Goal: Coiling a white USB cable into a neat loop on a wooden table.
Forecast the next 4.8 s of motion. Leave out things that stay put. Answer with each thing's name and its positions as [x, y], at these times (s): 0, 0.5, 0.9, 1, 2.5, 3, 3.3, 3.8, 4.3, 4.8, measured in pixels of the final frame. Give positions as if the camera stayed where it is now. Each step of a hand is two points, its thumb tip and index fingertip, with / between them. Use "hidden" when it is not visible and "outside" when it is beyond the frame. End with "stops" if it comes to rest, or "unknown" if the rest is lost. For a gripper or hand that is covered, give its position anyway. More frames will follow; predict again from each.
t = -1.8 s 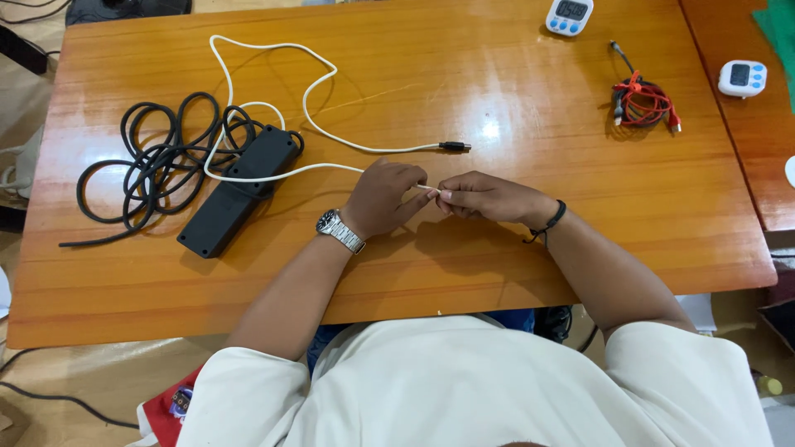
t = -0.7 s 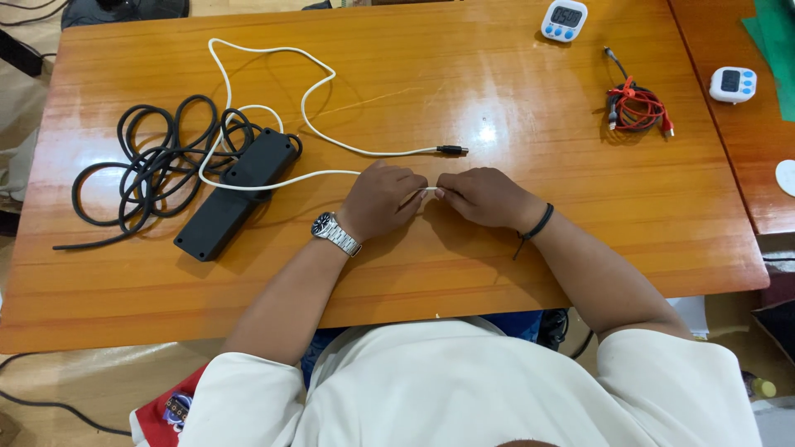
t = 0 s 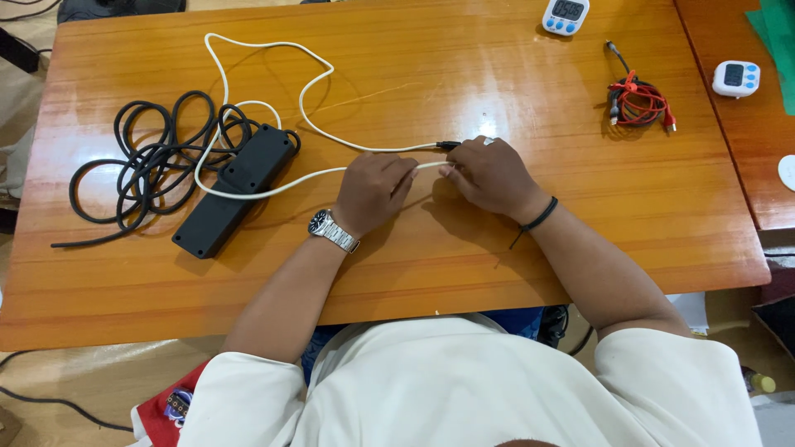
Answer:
left hand: [416, 172]/[414, 168] [401, 158]/[400, 155] [416, 177]/[416, 172] [420, 184]/[420, 179] [340, 120]/[339, 113] [409, 158]/[408, 149] [417, 165]/[410, 162] [421, 167]/[413, 168] [418, 165]/[411, 165] [416, 163]/[411, 164]
right hand: [443, 171]/[452, 168] [453, 154]/[462, 152] [457, 149]/[471, 151] [456, 151]/[471, 151] [459, 150]/[464, 136] [433, 193]/[423, 163] [434, 194]/[427, 129] [440, 177]/[440, 115] [440, 183]/[442, 114] [447, 171]/[452, 103]

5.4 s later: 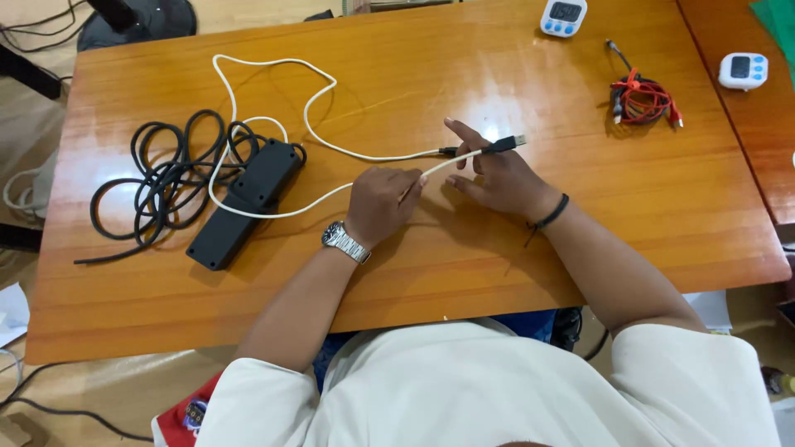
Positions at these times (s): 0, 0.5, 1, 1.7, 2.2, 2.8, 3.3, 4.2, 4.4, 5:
left hand: [425, 177]/[420, 178] [429, 186]/[424, 186] [428, 189]/[423, 191] [427, 191]/[422, 193] [427, 192]/[422, 195] [427, 193]/[423, 195] [428, 193]/[422, 196] [420, 192]/[422, 185] [421, 194]/[422, 189] [419, 195]/[421, 191]
right hand: [453, 182]/[447, 118] [448, 172]/[437, 134] [445, 174]/[435, 149] [443, 176]/[440, 162] [442, 177]/[441, 164] [442, 177]/[444, 167] [442, 177]/[454, 177] [443, 180]/[448, 176] [443, 182]/[449, 184] [437, 183]/[444, 187]

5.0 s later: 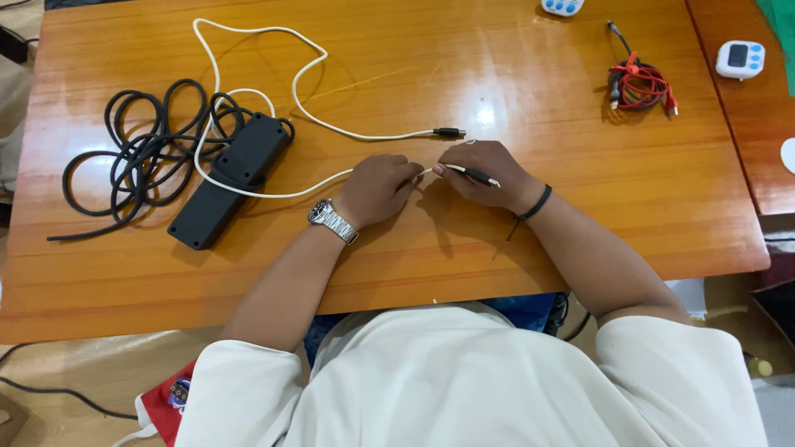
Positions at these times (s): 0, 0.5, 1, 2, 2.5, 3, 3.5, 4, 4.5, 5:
left hand: [417, 181]/[420, 177] [419, 181]/[424, 175] [427, 184]/[425, 180] [396, 146]/[399, 128] [421, 162]/[417, 163] [414, 148]/[407, 148] [417, 176]/[418, 157] [418, 177]/[416, 165] [400, 169]/[382, 165] [424, 181]/[416, 178]
right hand: [437, 169]/[444, 173] [440, 169]/[445, 173] [436, 180]/[446, 180] [457, 136]/[463, 160] [466, 129]/[472, 156] [469, 128]/[469, 137] [420, 190]/[416, 185] [427, 182]/[428, 173] [430, 183]/[435, 181] [441, 176]/[429, 168]

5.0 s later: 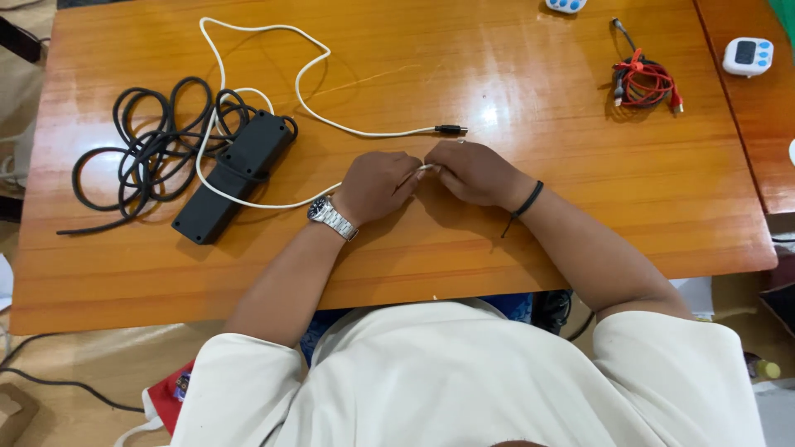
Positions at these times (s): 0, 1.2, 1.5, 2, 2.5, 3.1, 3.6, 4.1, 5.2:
white USB cable: [297, 89] [303, 81] [304, 78] [297, 84] [300, 87] [293, 97] [283, 99] [298, 81] [273, 91]
left hand: [424, 176]/[416, 173] [398, 149]/[398, 139] [344, 118]/[340, 111] [434, 181]/[423, 116] [377, 137]/[367, 127] [157, 77]/[174, 95] [68, 7]/[67, 15] [196, 17]/[175, 9] [412, 155]/[412, 143]
right hand: [441, 172]/[429, 163] [501, 96]/[506, 101] [548, 66]/[554, 73] [453, 146]/[450, 131] [494, 117]/[502, 118] [640, 54]/[634, 68] [718, 61]/[713, 73] [671, 125]/[659, 138] [619, 116]/[601, 126]

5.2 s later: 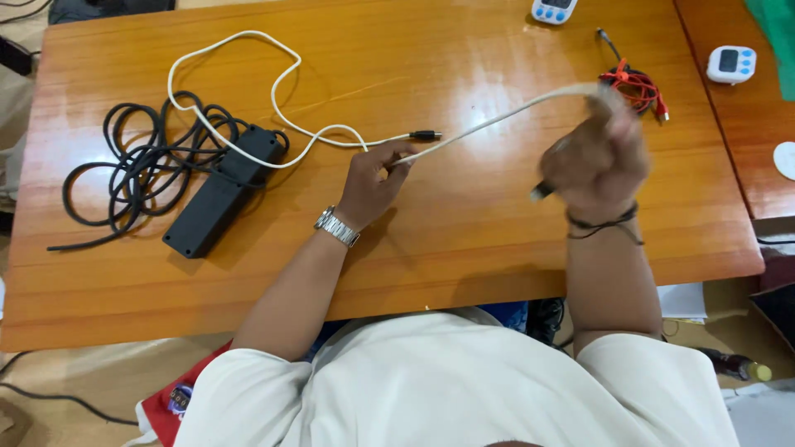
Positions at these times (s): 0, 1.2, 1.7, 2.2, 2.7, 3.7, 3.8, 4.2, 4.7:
white USB cable: [276, 104] [295, 101] [294, 104] [296, 101] [310, 96] [307, 95] stops
left hand: [414, 165]/[414, 153] [452, 184]/[438, 161] [446, 193]/[428, 187] [446, 183]/[437, 184] [454, 183]/[443, 173] [442, 172]/[446, 184] [442, 171]/[445, 185] [444, 171]/[444, 185] [448, 172]/[443, 184]
right hand: [620, 126]/[602, 136] [454, 168]/[443, 183] [442, 184]/[442, 201] [468, 156]/[473, 195] [519, 121]/[507, 165] [505, 139]/[492, 181] stops

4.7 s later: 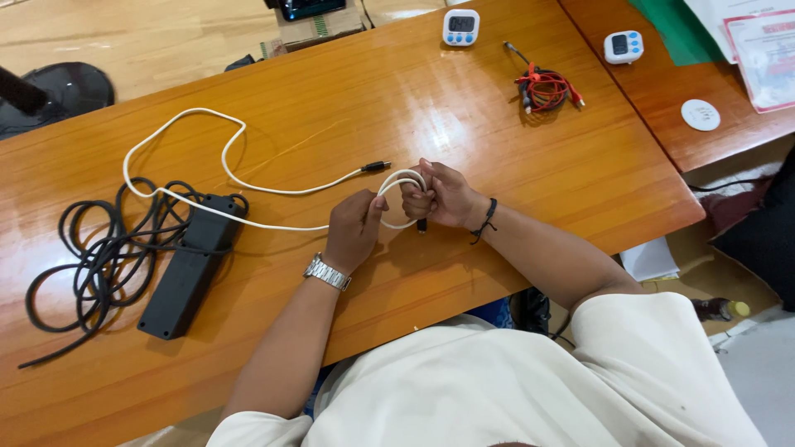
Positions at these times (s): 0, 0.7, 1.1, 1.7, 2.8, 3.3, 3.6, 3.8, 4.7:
left hand: [381, 197]/[381, 208] [381, 197]/[373, 215] [379, 197]/[373, 215] [366, 196]/[372, 209] [378, 204]/[381, 190] [400, 216]/[399, 211] [400, 221]/[397, 212] [390, 213]/[384, 204] [376, 200]/[371, 202]
right hand: [426, 155]/[426, 195] [420, 158]/[425, 196] [411, 161]/[424, 197] [409, 168]/[423, 194] [503, 82]/[486, 105] [424, 130]/[423, 146] [391, 171]/[388, 189] [387, 183]/[380, 201] [392, 193]/[402, 216]

